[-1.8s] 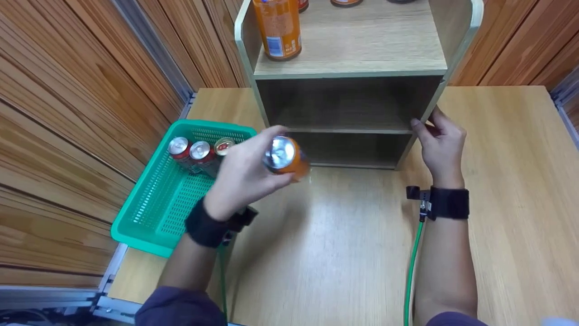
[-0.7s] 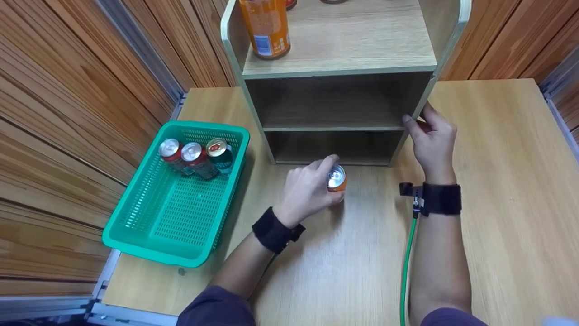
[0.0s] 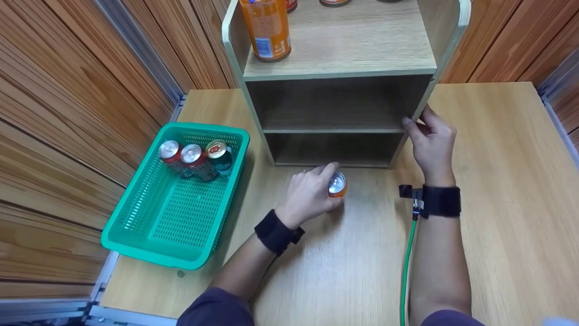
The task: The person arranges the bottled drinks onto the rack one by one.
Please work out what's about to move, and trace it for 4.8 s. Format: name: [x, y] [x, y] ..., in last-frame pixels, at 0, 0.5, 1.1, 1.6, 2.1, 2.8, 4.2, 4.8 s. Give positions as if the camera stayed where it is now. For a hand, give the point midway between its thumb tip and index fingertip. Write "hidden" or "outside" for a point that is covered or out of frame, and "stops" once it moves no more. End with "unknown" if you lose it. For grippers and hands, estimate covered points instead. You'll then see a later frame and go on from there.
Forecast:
orange soda can: [337, 187] [335, 189] [330, 191] [330, 191] [330, 191] [330, 191] [329, 190] [342, 139]
left hand: [345, 182] [343, 186] [314, 139] [252, 110] [263, 110] stops
right hand: [413, 110] [413, 110] [413, 111] [412, 111] [413, 111] [417, 110] [327, 186] [347, 136]

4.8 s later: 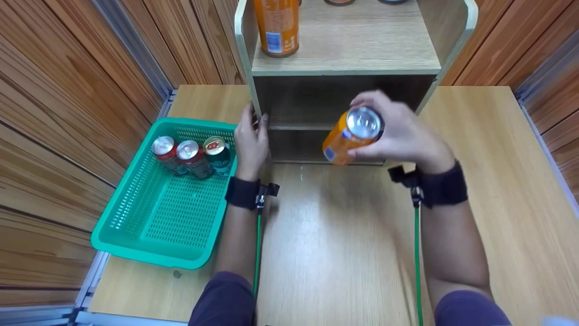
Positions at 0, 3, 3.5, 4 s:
orange soda can: [351, 136] [348, 17] stops
right hand: [357, 132] outside unknown

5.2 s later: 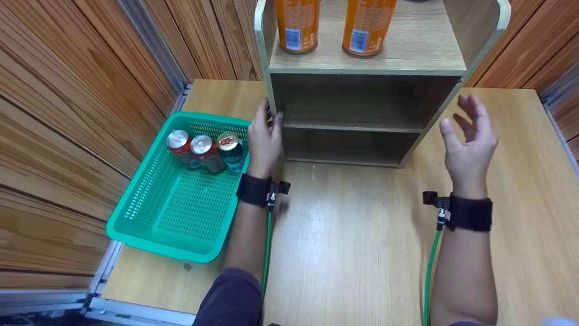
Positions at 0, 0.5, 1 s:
right hand: [460, 108] [437, 112] [432, 109]

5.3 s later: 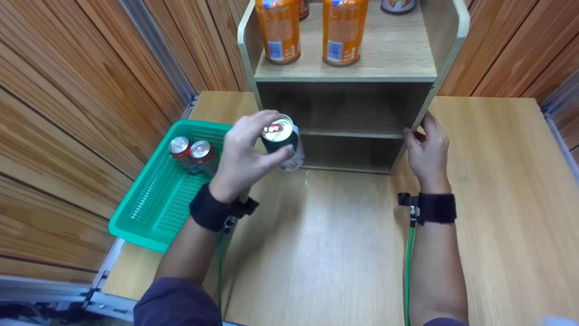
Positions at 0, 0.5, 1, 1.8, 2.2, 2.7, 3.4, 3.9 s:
green and white drink can: hidden [318, 158] [331, 169] [335, 183] stops

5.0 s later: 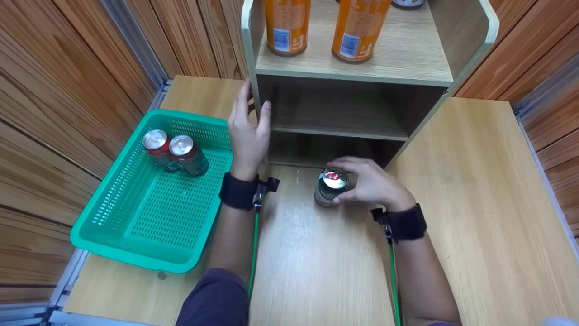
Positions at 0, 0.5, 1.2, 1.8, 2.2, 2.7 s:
green and white drink can: [331, 187] [330, 187] [332, 186] [343, 178] [360, 162] [391, 134]
right hand: [336, 184] [335, 185] [335, 182] [344, 174] [363, 159] [395, 131]

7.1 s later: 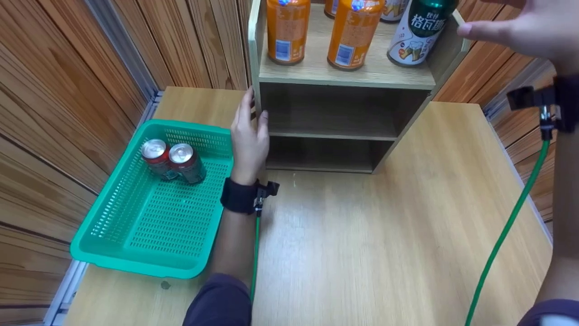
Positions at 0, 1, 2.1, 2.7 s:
right hand: outside [508, 66] [424, 131] [406, 121]

